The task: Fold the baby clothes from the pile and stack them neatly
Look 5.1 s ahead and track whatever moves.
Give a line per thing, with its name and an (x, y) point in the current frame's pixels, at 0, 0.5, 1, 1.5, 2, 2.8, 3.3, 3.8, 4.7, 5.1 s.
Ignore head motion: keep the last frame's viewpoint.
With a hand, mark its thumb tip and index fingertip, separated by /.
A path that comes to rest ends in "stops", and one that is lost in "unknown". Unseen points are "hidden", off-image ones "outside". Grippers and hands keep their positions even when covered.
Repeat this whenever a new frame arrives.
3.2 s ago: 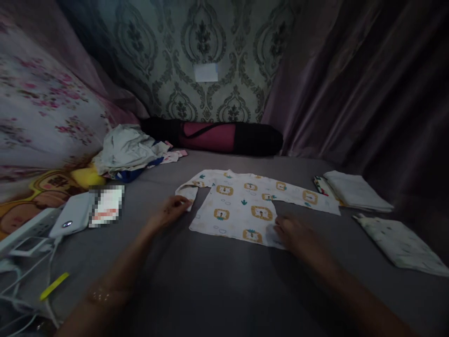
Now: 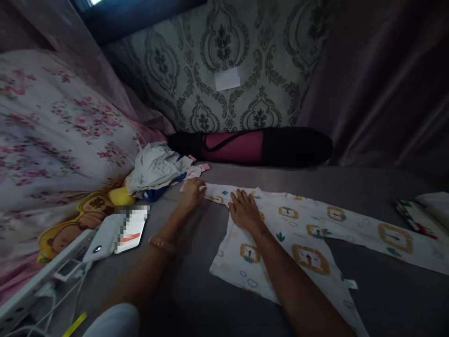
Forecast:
white lion-print baby shirt: (282, 236) (282, 235) (282, 237) (283, 235) (281, 233) (283, 234) (273, 235) (270, 236) (273, 240) (273, 240)
left hand: (205, 189)/(204, 187) (224, 206)/(227, 208) (223, 209)/(225, 212) (230, 196)/(226, 195) (227, 197)/(218, 186) (201, 188)/(196, 182) (218, 226)/(215, 230) (223, 245)/(217, 245) (223, 257)/(222, 243) (221, 259)/(220, 248)

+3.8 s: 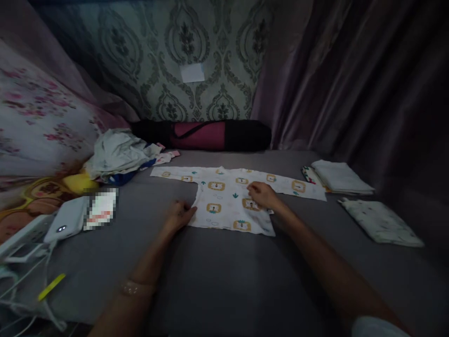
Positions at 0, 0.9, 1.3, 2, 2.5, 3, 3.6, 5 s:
left hand: (194, 207)/(189, 210) (193, 210)/(193, 206) (192, 214)/(192, 211) (190, 214)/(189, 212) (228, 193)/(228, 194) (257, 182)/(261, 177) (264, 184)/(263, 176) (218, 165)/(228, 170)
right hand: (248, 189)/(247, 193) (269, 223)/(268, 224) (270, 227)/(263, 223) (270, 228)/(265, 225) (330, 193)/(328, 194) (318, 194)/(322, 191) (319, 161)/(319, 164) (239, 165)/(239, 162)

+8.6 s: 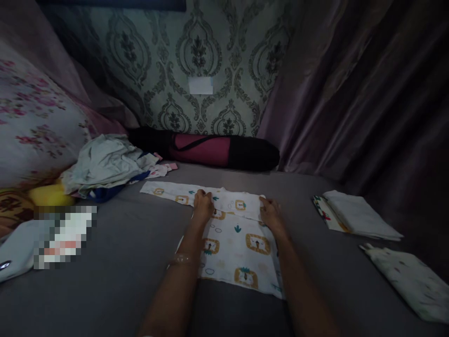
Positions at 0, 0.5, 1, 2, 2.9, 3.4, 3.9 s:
left hand: (209, 202)/(211, 197) (218, 200)/(219, 193) (218, 204)/(217, 196) (218, 205)/(213, 196) (213, 195)/(209, 190) (190, 194)/(193, 195) (186, 197)/(188, 197)

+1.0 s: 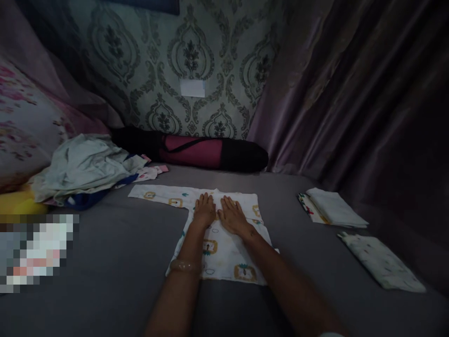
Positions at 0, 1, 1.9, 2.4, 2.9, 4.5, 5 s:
left hand: (214, 205)/(211, 197) (213, 206)/(207, 197) (209, 196)/(204, 192) (185, 197)/(188, 197) (180, 199)/(182, 200) unknown
right hand: (220, 210)/(222, 200) (247, 208)/(249, 198) (248, 206)/(252, 198) (202, 206)/(203, 197) (189, 208)/(192, 198) (188, 207)/(191, 196) (212, 185)/(203, 188)

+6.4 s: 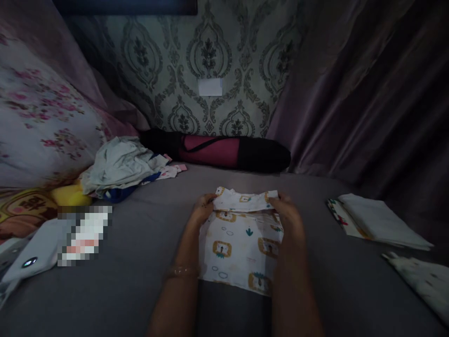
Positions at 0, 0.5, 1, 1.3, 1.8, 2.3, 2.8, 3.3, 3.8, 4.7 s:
left hand: (212, 203)/(217, 197) (215, 204)/(217, 197) (220, 197)/(227, 191) (223, 199)/(226, 193) (227, 202)/(224, 192) (228, 203)/(223, 193) (227, 203)/(223, 193) (226, 197)/(222, 189) (244, 259)/(242, 234) (214, 323)/(228, 290)
right hand: (269, 200)/(266, 195) (276, 211)/(274, 205) (250, 198)/(246, 192) (227, 209)/(228, 197) (239, 210)/(241, 199) (252, 214)/(254, 202) (269, 218)/(269, 206) (285, 241)/(280, 223) (260, 260)/(253, 238) outside/(267, 310)

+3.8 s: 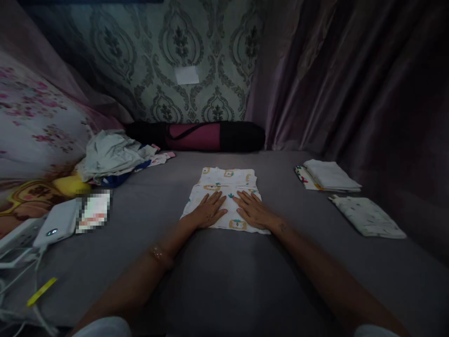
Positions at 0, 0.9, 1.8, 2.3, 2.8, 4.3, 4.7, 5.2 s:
white lion-print baby shirt: (227, 198) (227, 198) (226, 198) (226, 198) (227, 198) (230, 192) stops
left hand: (226, 211)/(226, 197) (204, 247)/(214, 230) (181, 229)/(190, 225) (185, 224)/(190, 223) (182, 224)/(188, 215) (197, 177)/(200, 174) stops
right hand: (238, 210)/(233, 198) (252, 255)/(240, 234) (271, 234)/(259, 232) (265, 225)/(259, 225) (271, 227)/(263, 223) (263, 179)/(260, 178) (261, 176)/(258, 176) (258, 175)/(257, 176)

